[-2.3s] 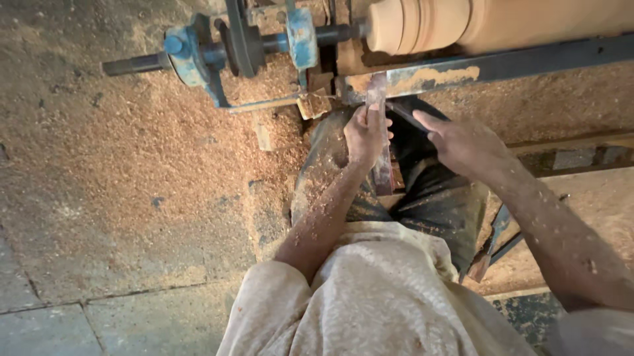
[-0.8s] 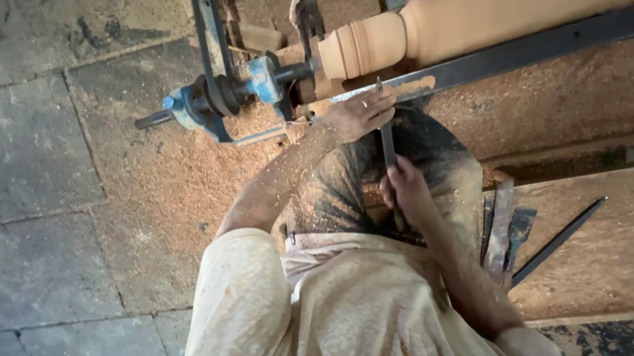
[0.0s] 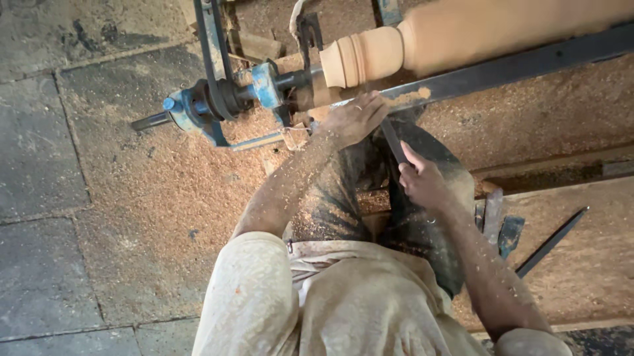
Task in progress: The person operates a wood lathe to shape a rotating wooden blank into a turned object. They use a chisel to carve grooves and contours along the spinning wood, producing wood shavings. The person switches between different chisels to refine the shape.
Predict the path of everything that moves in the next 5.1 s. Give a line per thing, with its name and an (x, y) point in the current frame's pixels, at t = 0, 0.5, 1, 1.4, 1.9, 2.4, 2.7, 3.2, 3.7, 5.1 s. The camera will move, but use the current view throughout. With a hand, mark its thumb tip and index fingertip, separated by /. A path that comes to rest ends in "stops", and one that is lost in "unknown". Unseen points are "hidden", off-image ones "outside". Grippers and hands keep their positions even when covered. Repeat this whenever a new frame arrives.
dark steel turning chisel: (396, 149) (390, 152) (394, 150) (404, 146) (391, 148) (442, 143) (385, 165) (392, 156) stops
left hand: (373, 121)/(389, 102) (370, 117)/(387, 98) (376, 114)/(395, 95) (383, 117)/(390, 92) (373, 113)/(387, 93) (425, 156)/(416, 149) (370, 150)/(382, 133) (372, 124)/(389, 103) (374, 121)/(386, 99) (374, 117)/(388, 96)
right hand: (401, 167)/(402, 141) (387, 168)/(389, 145) (394, 166)/(396, 144) (407, 161)/(406, 136) (388, 166)/(391, 143) (434, 184)/(446, 163) (385, 179)/(381, 176) (394, 173)/(397, 152) stops

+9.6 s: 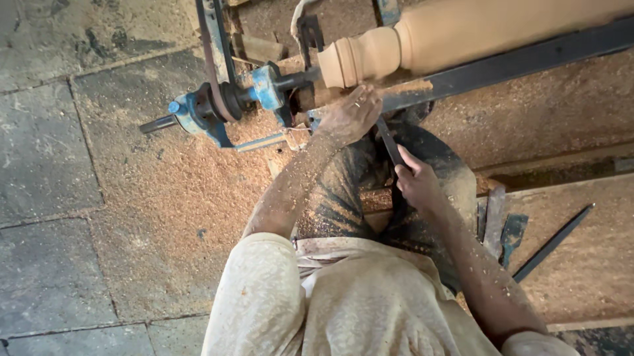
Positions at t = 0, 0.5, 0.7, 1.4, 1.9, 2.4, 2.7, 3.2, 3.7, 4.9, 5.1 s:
dark steel turning chisel: (392, 149) (391, 149) (390, 149) (386, 150) (395, 150) (402, 147) (394, 149) (398, 145) (399, 146) (407, 142) (406, 143)
left hand: (370, 117)/(377, 98) (367, 115)/(378, 95) (370, 114)/(380, 96) (382, 112)/(397, 96) (381, 118)/(391, 97) (377, 116)/(391, 96) (381, 114)/(389, 94) (382, 112)/(391, 94) (378, 117)/(387, 95) stops
right hand: (396, 168)/(395, 148) (396, 168)/(394, 147) (394, 167)/(394, 147) (382, 171)/(390, 152) (395, 170)/(397, 148) (404, 167)/(405, 145) (394, 170)/(393, 149) (401, 170)/(402, 148) (402, 166)/(404, 144) (414, 160)/(412, 136) (413, 163)/(412, 140)

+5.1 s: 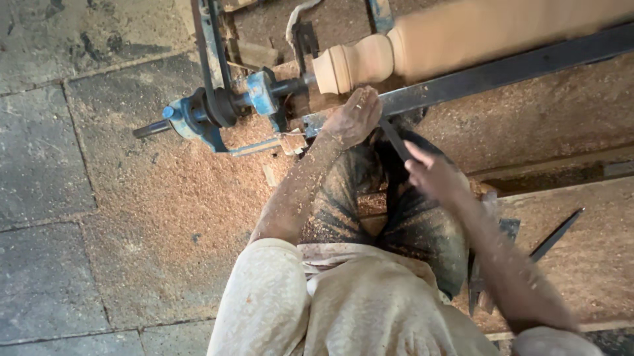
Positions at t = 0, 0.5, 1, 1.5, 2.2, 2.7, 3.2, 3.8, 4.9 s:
dark steel turning chisel: (400, 148) (392, 154) (395, 150) (402, 147) (404, 141) (395, 153) (397, 152) (393, 151) (383, 158)
left hand: (373, 120)/(379, 99) (376, 122)/(384, 101) (375, 123)/(383, 100) (378, 123)/(385, 98) (375, 123)/(377, 99) (373, 130)/(382, 113) (377, 121)/(380, 106) (374, 106)/(378, 93) (370, 123)/(380, 106)
right hand: (407, 168)/(406, 145) (395, 178)/(397, 157) (397, 171)/(399, 149) (408, 168)/(409, 144) (414, 159)/(407, 139) (404, 176)/(402, 153) (404, 172)/(404, 150) (399, 168)/(398, 146) (383, 174)/(388, 154)

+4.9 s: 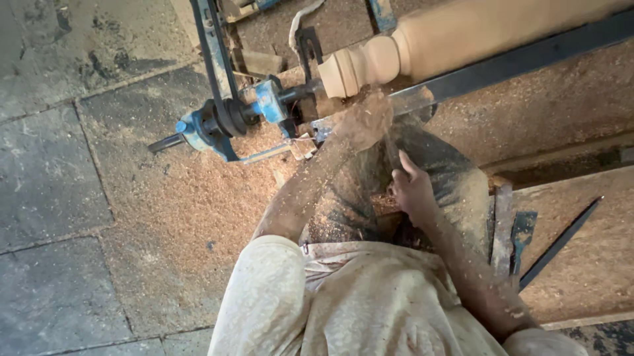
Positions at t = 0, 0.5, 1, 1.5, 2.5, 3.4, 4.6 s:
dark steel turning chisel: (393, 157) (399, 155) (405, 148) (396, 153) (411, 148) (399, 152) (412, 149)
left hand: (378, 123)/(387, 106) (378, 120)/(389, 104) (379, 120)/(392, 101) (390, 123)/(407, 106) (365, 124)/(396, 81) (402, 129)/(418, 106) (389, 127)/(409, 106)
right hand: (394, 174)/(398, 153) (401, 171)/(404, 150) (412, 165)/(411, 142) (393, 178)/(398, 158) (417, 172)/(416, 148) (397, 176)/(399, 153) (418, 170)/(417, 146)

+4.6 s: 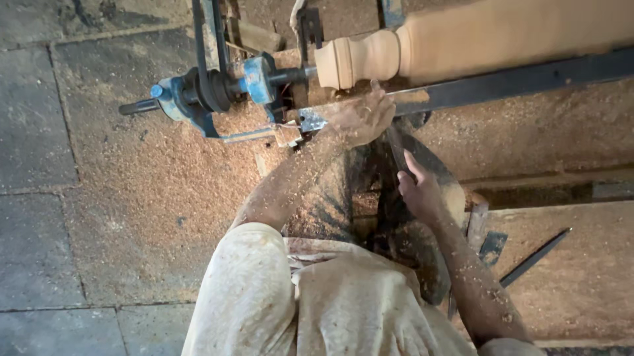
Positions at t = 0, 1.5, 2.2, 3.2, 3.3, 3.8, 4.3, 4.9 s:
dark steel turning chisel: (398, 153) (382, 160) (389, 157) (380, 159) (381, 158) (393, 156) (397, 155) (404, 149)
left hand: (379, 127)/(402, 109) (377, 129)/(397, 112) (380, 122)/(392, 104) (373, 125)/(392, 110) (373, 126)/(390, 110) (364, 110)/(386, 90) (382, 120)/(390, 100) (377, 122)/(387, 102)
right hand: (400, 176)/(404, 151) (376, 183)/(386, 161) (387, 185)/(394, 161) (376, 183)/(383, 162) (377, 183)/(384, 161) (393, 181)/(399, 157) (399, 179)/(404, 153) (412, 170)/(411, 144)

